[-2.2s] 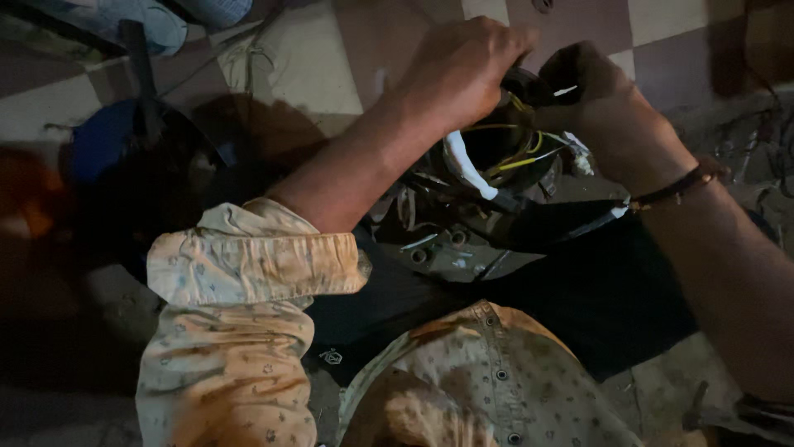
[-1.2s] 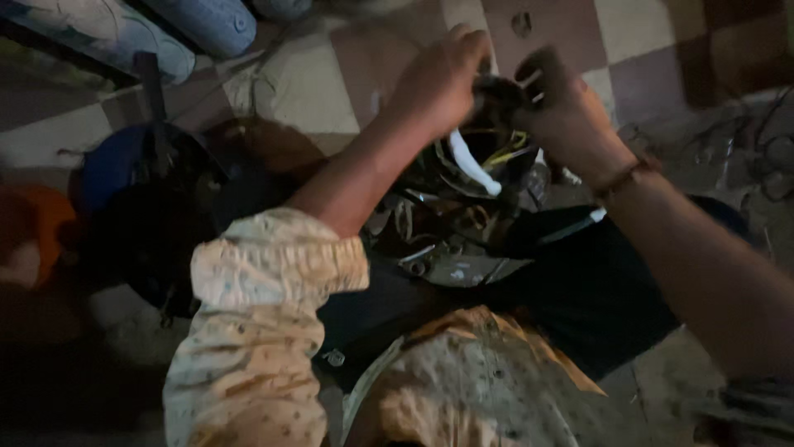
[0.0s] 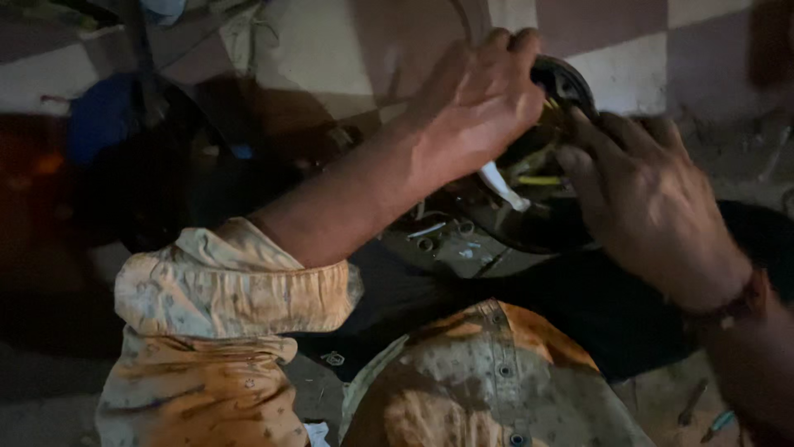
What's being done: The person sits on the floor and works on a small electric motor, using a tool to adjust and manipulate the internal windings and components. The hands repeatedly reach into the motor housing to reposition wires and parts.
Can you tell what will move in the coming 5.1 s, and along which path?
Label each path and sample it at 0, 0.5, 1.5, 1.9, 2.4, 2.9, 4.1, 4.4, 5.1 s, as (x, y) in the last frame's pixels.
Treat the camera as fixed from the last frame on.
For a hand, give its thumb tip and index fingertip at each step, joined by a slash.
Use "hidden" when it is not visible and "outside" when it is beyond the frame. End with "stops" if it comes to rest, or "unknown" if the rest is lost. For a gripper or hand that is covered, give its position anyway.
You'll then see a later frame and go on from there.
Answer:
cylindrical metal motor housing: (527, 127) (533, 124) (515, 128) (508, 129) (519, 132) stops
black cable with short white-taped splice: (501, 186) (501, 186) (501, 186) (501, 186) (527, 178) (534, 183) (522, 181) (521, 177) (540, 168)
black cable with long white-taped splice and white leads: hidden hidden (657, 236) (629, 165) (698, 188) stops
left hand: (525, 89)/(523, 90) (513, 94)/(536, 90) (505, 60)/(507, 53) (520, 77)/(496, 39) (472, 166)/(483, 155) (469, 179)/(472, 162) (470, 167)/(478, 152) (476, 165)/(483, 152) (469, 151)/(484, 149)
right hand: (567, 155)/(575, 121) (570, 154)/(582, 123) (554, 136)/(568, 128) (574, 190)/(571, 166) (533, 215)/(527, 189) (536, 211)/(537, 189) (568, 203)/(579, 190) (536, 209)/(539, 200) (537, 185)/(536, 197)

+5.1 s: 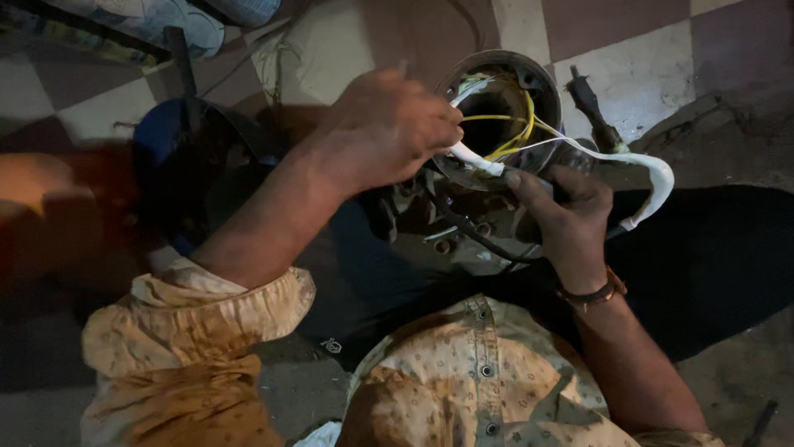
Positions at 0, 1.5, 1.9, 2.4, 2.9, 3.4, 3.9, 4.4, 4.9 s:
cylindrical metal motor housing: (499, 118) (499, 118) (496, 130) (500, 126) (494, 130) (487, 146) (484, 128) (475, 133) (482, 129)
black cable with short white-taped splice: (475, 159) (468, 164) (463, 170) (463, 171) (474, 170) (470, 182) (460, 169) (458, 180) (458, 172)
black cable with long white-taped splice and white leads: (660, 171) (660, 171) (660, 171) (660, 171) (644, 150) (630, 132) (619, 116) (652, 126) (683, 136)
left hand: (440, 145)/(454, 142) (428, 162)/(450, 140) (428, 183)/(441, 154) (436, 168)/(427, 161) (451, 205)/(451, 195) (418, 205)/(413, 210) (427, 192)/(442, 156) (429, 192)/(429, 170) (426, 187)/(457, 172)
right hand: (512, 175)/(515, 187) (512, 188)/(526, 193) (541, 192)/(537, 223) (513, 196)/(531, 201) (551, 130)/(564, 109) (487, 96)/(481, 83) (584, 123)/(580, 97) (516, 174)/(479, 143) (567, 222)/(530, 193)

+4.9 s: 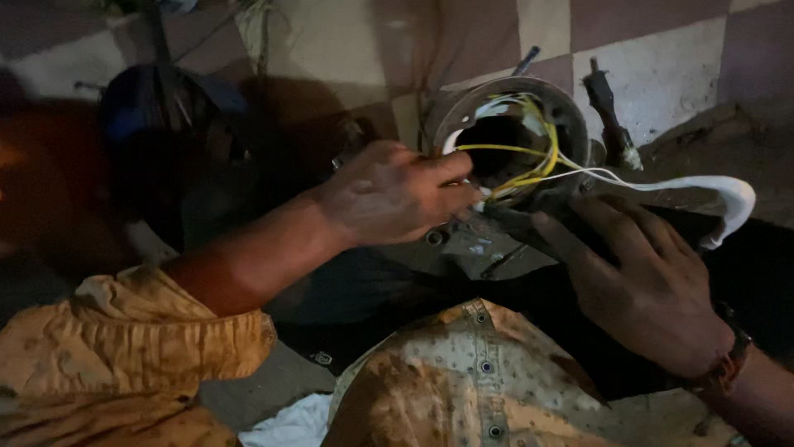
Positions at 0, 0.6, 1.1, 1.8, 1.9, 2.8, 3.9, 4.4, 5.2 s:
cylindrical metal motor housing: (511, 147) (519, 157) (506, 146) (500, 153) (504, 163) (501, 165) (493, 137) (479, 131) (479, 139)
black cable with short white-taped splice: (479, 195) (472, 209) (483, 190) (472, 177) (466, 184) (468, 175) (446, 246) stops
black cable with long white-taped splice and white leads: (734, 192) (734, 192) (734, 192) (734, 192) (734, 192) (734, 192) (686, 181) (667, 175) (666, 158)
left hand: (440, 202)/(477, 191) (427, 210)/(478, 199) (467, 227)/(478, 204) (443, 222)/(471, 196) (451, 244)/(465, 214) (451, 252)/(471, 225) (492, 184)/(500, 117) (505, 160)/(509, 98) (471, 153)/(480, 95)
right hand: (588, 262)/(555, 229) (558, 267)/(540, 231) (556, 226)/(549, 231) (549, 237)/(558, 256) (560, 262)/(570, 263) (546, 248)/(555, 219) (680, 221)/(661, 201) (646, 208)/(690, 176) (654, 166)/(669, 146)

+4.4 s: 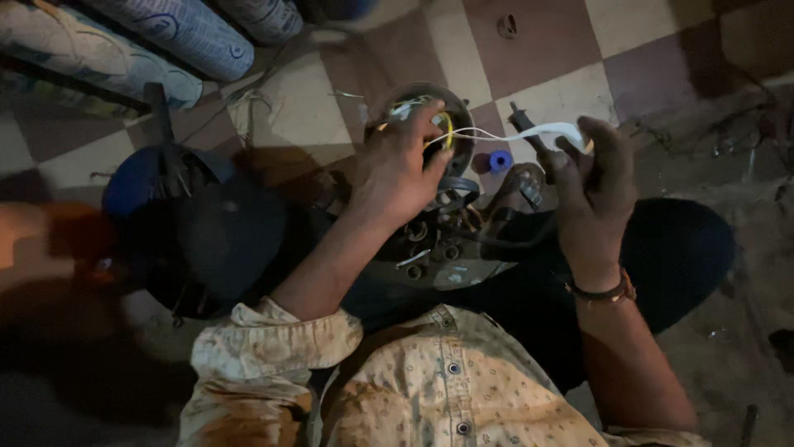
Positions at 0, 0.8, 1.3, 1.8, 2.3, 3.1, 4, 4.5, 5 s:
cylindrical metal motor housing: (426, 134) (428, 145) (428, 145) (441, 152) (458, 153) (447, 155) (446, 151) (444, 146) (447, 145)
black cable with long white-taped splice and white leads: (571, 132) (566, 120) (563, 162) (523, 169) (509, 156) (514, 152) (497, 136) (512, 136) (527, 135)
left hand: (451, 151)/(442, 99) (421, 147)/(419, 100) (429, 141)/(430, 76) (445, 141)/(449, 83) (456, 113)/(463, 86) (469, 133)/(451, 137) (435, 128)/(431, 127) (428, 124)/(417, 129) (437, 143)/(425, 136)
right hand: (563, 159)/(585, 127) (559, 126)/(564, 109) (523, 158)/(542, 156) (505, 171)/(516, 163) (503, 158)/(503, 152) (496, 157)/(511, 139) (481, 138)/(493, 121) (475, 135)/(469, 108) (503, 133)/(521, 130)

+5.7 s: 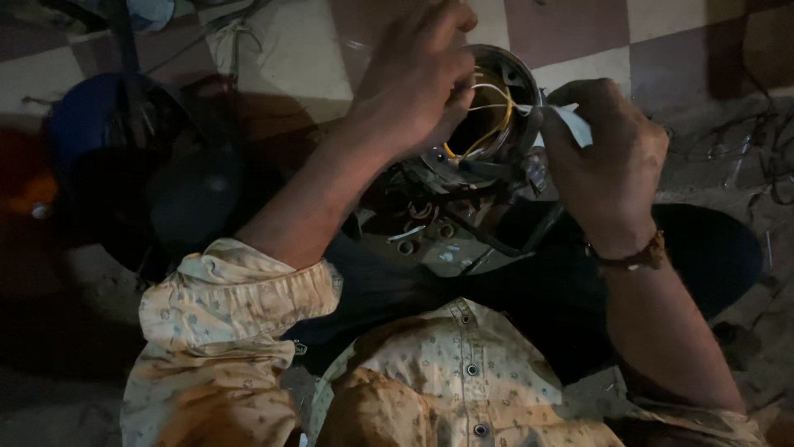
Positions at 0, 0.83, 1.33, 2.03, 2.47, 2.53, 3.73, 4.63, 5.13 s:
black cable with long white-taped splice and white leads: (574, 124) (559, 158) (565, 149) (561, 156) (535, 142) (532, 140) (539, 144) (538, 146) (542, 135)
left hand: (465, 92)/(458, 87) (471, 97)/(457, 89) (449, 99)/(445, 79) (440, 104)/(429, 84) (434, 114)/(424, 104) (440, 122)/(428, 103) (508, 127)/(513, 104) (481, 130)/(493, 108) (482, 100)/(480, 72)
right hand: (544, 114)/(564, 107) (539, 159)/(534, 152) (548, 145)/(531, 151) (553, 164)/(537, 151) (540, 155)/(540, 129) (533, 151)/(540, 128) (525, 146)/(541, 138) (536, 154)/(557, 143) (535, 143)/(555, 137)

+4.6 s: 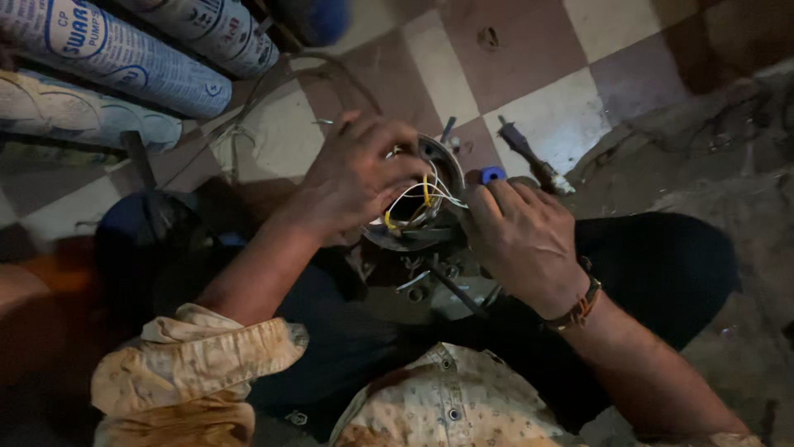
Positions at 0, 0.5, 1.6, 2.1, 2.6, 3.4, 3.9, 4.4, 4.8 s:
black cable with long white-taped splice and white leads: (463, 205) (464, 194) (461, 185) (466, 193) (470, 195) (458, 192) (460, 188) (532, 229) (555, 234)
left hand: (416, 194)/(421, 174) (411, 168)/(402, 145) (405, 151)/(403, 135) (402, 175)/(420, 136) (427, 180)/(423, 164) (396, 136)/(392, 97) (414, 175)/(421, 153) (425, 175)/(431, 146) (422, 140)/(433, 137)
right hand: (465, 212)/(478, 200) (461, 202)/(477, 193) (461, 184)/(479, 189) (474, 194)/(463, 172) (472, 202)/(476, 187) (468, 197)/(466, 174) (467, 188)/(473, 181) (490, 178)/(506, 184) (473, 166)/(479, 148)

